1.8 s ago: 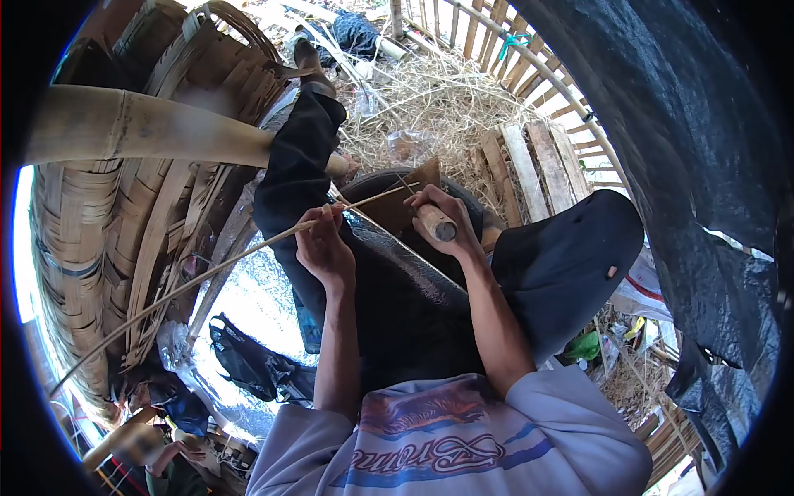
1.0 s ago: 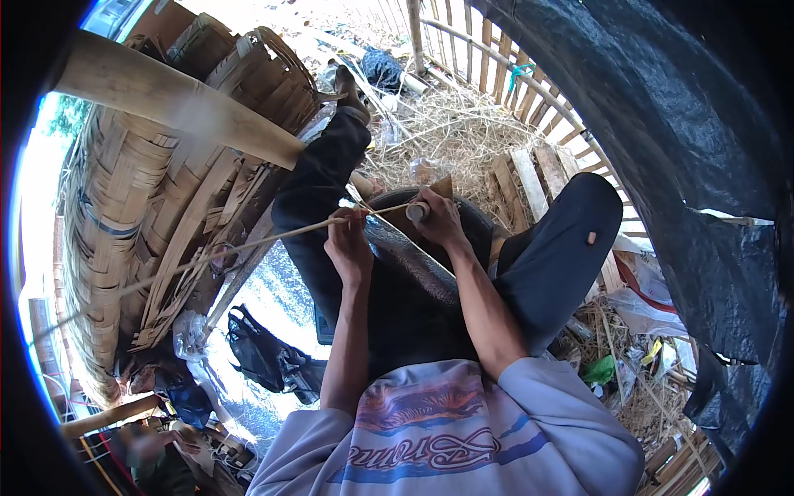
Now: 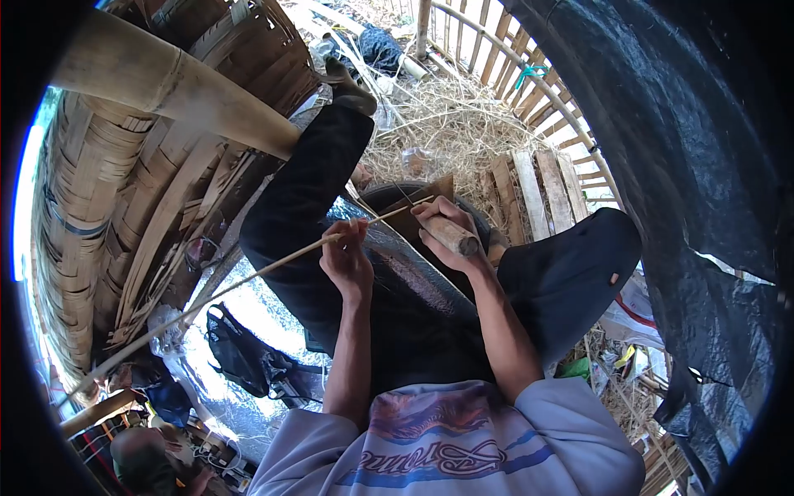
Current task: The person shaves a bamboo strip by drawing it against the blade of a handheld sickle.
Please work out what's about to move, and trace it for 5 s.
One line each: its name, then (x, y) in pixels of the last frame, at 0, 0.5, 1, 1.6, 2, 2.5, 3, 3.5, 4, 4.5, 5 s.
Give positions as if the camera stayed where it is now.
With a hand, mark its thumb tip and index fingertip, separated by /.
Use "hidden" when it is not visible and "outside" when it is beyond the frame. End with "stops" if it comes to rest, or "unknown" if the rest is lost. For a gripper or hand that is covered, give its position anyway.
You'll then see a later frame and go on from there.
long thin bamboo strip: (238, 284) (232, 273) (228, 270) (233, 271) (228, 274) (231, 275) (229, 275) (234, 273) (232, 275) (236, 270) (241, 267)
wooden-handled sickle: (438, 227) (447, 226) (434, 254) (435, 262) (442, 245) (446, 241) stops
right hand: (424, 232)/(428, 218) (432, 228)/(437, 217) (414, 256)/(423, 242) (420, 263)/(429, 250) (427, 244)/(434, 232) (429, 242)/(434, 228) (431, 239)/(432, 228) (437, 234)/(440, 223) (430, 241)/(437, 227) stops

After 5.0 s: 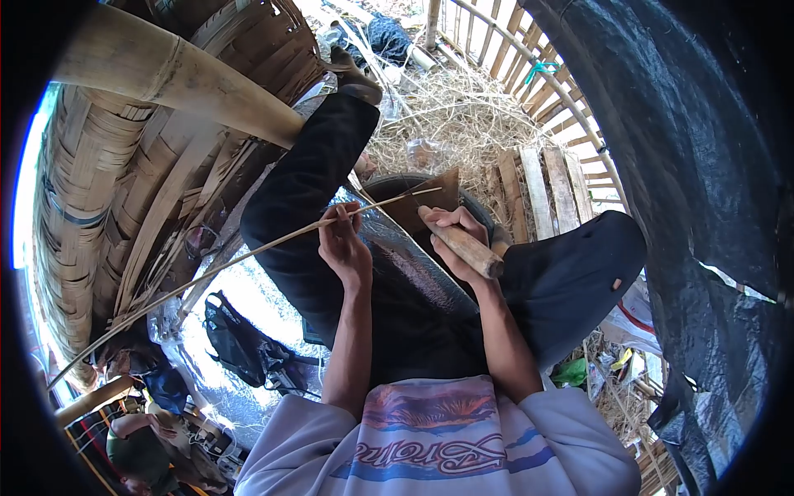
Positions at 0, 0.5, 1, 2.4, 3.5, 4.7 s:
long thin bamboo strip: (238, 259) (227, 251) (230, 257) (241, 255) (205, 276) (216, 263)

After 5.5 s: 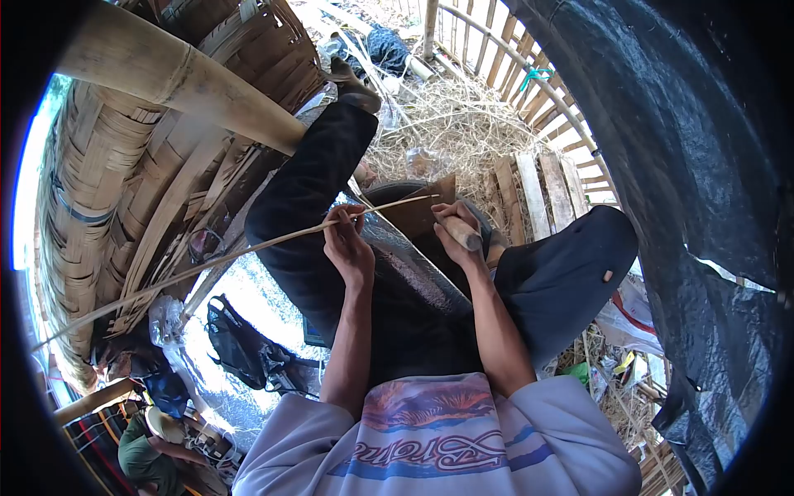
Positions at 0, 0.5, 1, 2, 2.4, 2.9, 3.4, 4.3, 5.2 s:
long thin bamboo strip: (231, 255) (235, 259) (235, 266) (245, 267) (243, 264) (236, 265) (235, 263) (240, 257) (241, 252)

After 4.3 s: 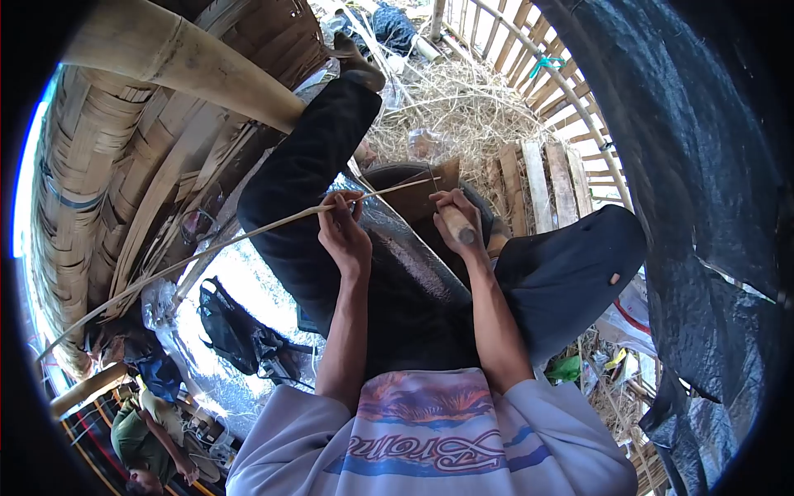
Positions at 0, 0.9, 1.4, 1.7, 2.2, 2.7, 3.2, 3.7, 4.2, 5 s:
long thin bamboo strip: (231, 242) (232, 237) (216, 237) (178, 204) (170, 78) (491, 9) (386, 63) (368, 94) (401, 115) (413, 133)
wooden-handled sickle: (453, 218) (450, 215) (459, 207) (464, 207) (483, 212) (496, 215) (484, 214) (457, 224) (454, 226) (462, 240)
left hand: (338, 197)/(347, 190) (338, 197)/(346, 190) (341, 195)/(348, 189) (372, 181)/(376, 182) (387, 201)/(365, 177) (471, 230)/(461, 209) (445, 180)/(435, 160) (407, 157)/(410, 146) (413, 153)/(413, 141) (432, 180)/(429, 160)
right hand: (438, 213)/(444, 204) (440, 212)/(446, 202) (444, 208)/(451, 199) (439, 208)/(448, 200) (463, 205)/(480, 198) (475, 208)/(486, 202) (463, 201)/(470, 201) (431, 217)/(438, 215) (427, 223)/(435, 222) (427, 243)/(435, 241)

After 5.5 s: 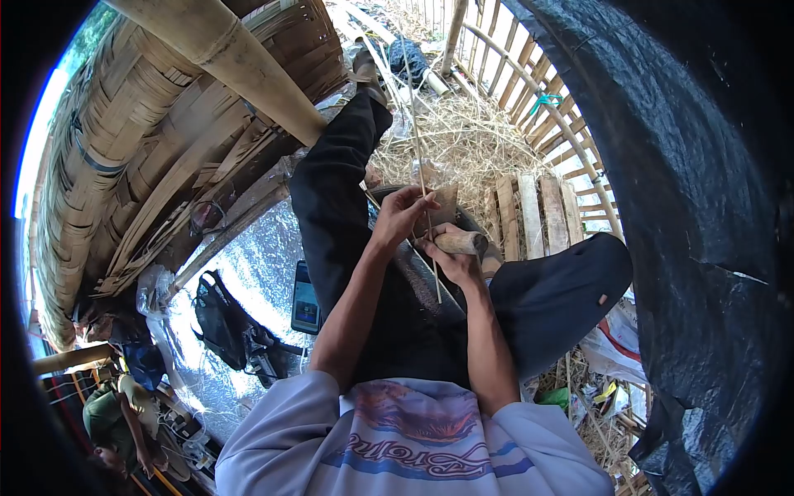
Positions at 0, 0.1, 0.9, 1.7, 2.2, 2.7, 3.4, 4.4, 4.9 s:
long thin bamboo strip: (418, 149) (411, 148) (412, 149) (475, 142) (400, 119) (319, 125) (238, 140) (249, 125) (283, 92)
wooden-handled sickle: (450, 243) (450, 243) (450, 241) (465, 231) (535, 234) (535, 234) (534, 235) (517, 225) (518, 227)
left hand: (432, 196)/(435, 196) (425, 184)/(430, 187) (428, 188)/(429, 192) (440, 260)/(444, 244) (133, 105)/(177, 44) unknown
right hand: (424, 243)/(428, 239) (425, 243)/(428, 239) (428, 237)/(431, 235) (446, 214)/(447, 220) (527, 213)/(525, 219) unknown

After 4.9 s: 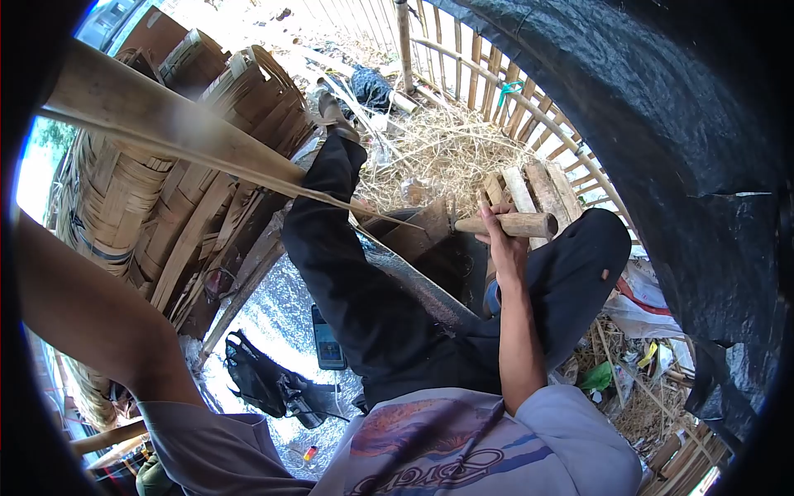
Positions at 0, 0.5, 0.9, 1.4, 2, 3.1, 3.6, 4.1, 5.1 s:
long thin bamboo strip: (242, 172) (214, 172) (199, 241) (219, 260) (239, 253) (222, 262) (225, 284) (226, 276) (239, 276)
wooden-handled sickle: (499, 224) (485, 240) (445, 255) (439, 269) (469, 252) (475, 237) (462, 272) (473, 265) (479, 257)
right hand: (485, 209)/(486, 214) (487, 213)/(495, 220) (488, 235)/(495, 243) (492, 281)/(501, 280) (506, 247)/(507, 253) (538, 226)/(536, 228) (502, 294)/(515, 281) (538, 276)/(527, 279) (470, 242)/(483, 248)

